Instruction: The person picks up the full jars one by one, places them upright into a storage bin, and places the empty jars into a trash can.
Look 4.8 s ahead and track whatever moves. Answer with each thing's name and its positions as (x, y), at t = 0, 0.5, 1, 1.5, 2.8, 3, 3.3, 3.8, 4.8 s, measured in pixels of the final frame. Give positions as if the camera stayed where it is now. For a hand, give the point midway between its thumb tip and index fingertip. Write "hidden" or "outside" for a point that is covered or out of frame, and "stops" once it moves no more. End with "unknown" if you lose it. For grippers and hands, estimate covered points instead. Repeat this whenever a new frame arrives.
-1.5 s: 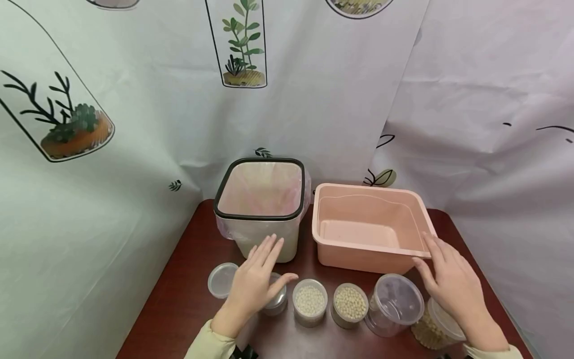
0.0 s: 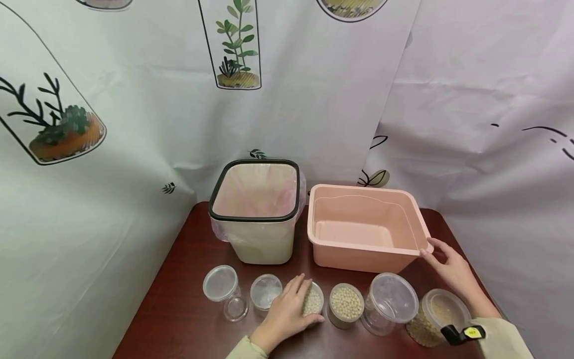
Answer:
small clear jar of white grains: (309, 302) (310, 301) (310, 301) (309, 295) (324, 246) (327, 238) (332, 227) (337, 216) (339, 224)
left hand: (314, 302) (314, 305) (313, 304) (313, 295) (328, 244) (331, 236) (334, 224) (338, 211) (340, 220)

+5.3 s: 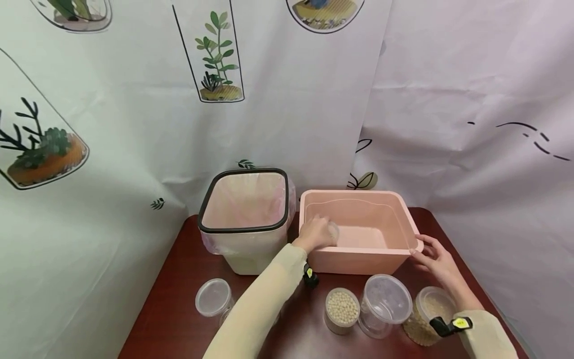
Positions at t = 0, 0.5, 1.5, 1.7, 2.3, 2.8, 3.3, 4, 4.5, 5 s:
left hand: (331, 235) (327, 240) (339, 226) (339, 229) (346, 257) (353, 295) (348, 309) (346, 318) stops

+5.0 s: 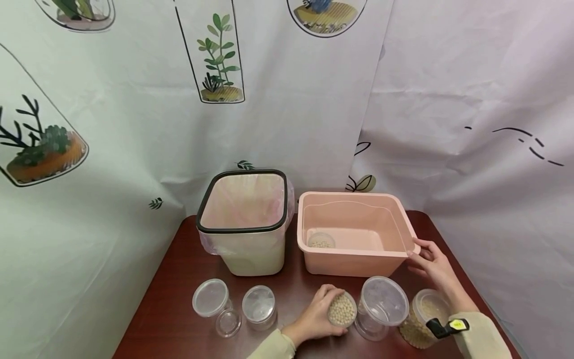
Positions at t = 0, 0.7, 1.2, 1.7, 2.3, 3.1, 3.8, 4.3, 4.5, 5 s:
small clear jar of soybeans: (341, 311) (340, 298) (345, 287) (348, 260) (352, 235) (356, 219) (360, 231) (359, 235) (360, 236) (358, 241)
left hand: (344, 315) (346, 302) (351, 292) (355, 264) (357, 237) (360, 221) (365, 230) (363, 236) (364, 238) (361, 242)

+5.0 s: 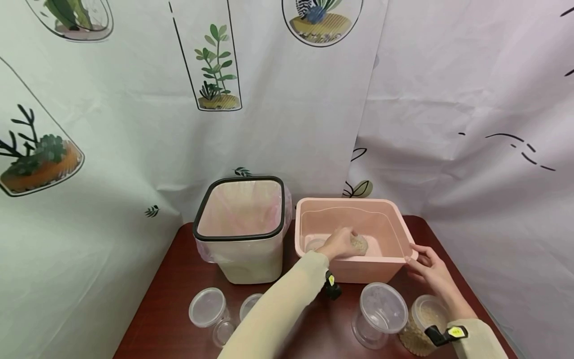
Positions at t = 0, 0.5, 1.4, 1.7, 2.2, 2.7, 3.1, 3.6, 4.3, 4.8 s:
large lidded jar of yellow grains: (424, 324) (424, 324) (424, 324) (424, 324) (424, 324) (424, 324) (430, 327) (430, 326) (430, 321) (435, 305)
left hand: (359, 248) (356, 242) (393, 254) (422, 278) (444, 317) (439, 332) (433, 341) (439, 336) (437, 331) (447, 309)
right hand: (409, 253) (408, 253) (428, 259) (446, 266) (456, 275) (453, 275) (452, 275) (450, 276) (451, 276) (450, 271)

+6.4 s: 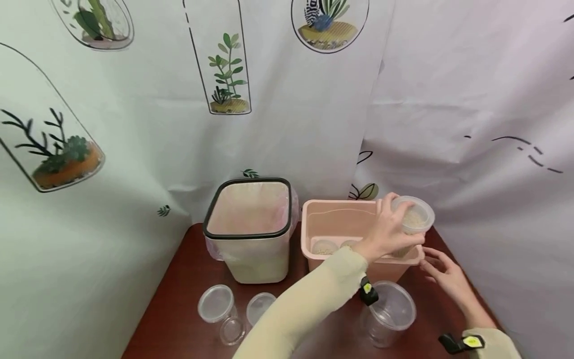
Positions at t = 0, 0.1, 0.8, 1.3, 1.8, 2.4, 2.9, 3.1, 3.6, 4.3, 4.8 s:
large lidded jar of yellow grains: (407, 224) (406, 225) (395, 234) (391, 243) (387, 248) stops
left hand: (418, 224) (416, 223) (405, 236) (398, 246) (390, 249) (382, 237) (379, 231) (370, 230) (341, 223) (286, 214) (244, 214)
right hand: (422, 258) (420, 257) (416, 256) (415, 256) (415, 256) (416, 253) (418, 250) (412, 253) (398, 261) (391, 283) (387, 301)

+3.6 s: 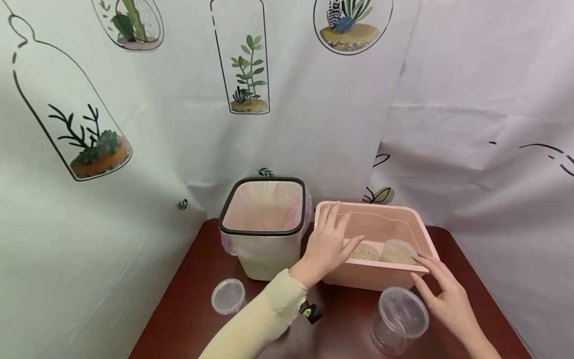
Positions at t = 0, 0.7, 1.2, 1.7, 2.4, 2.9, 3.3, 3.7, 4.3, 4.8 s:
large empty clear lidded jar: (399, 320) (399, 320) (399, 320) (396, 320) (397, 319) (393, 303) (386, 279) (370, 253) (338, 204) (298, 191)
left hand: (354, 226) (299, 214) (258, 212) (237, 222) (236, 229) stops
right hand: (413, 270) (404, 292) (399, 309) (400, 320) (396, 322) (396, 308) (392, 286) (378, 258) (346, 206) (303, 191)

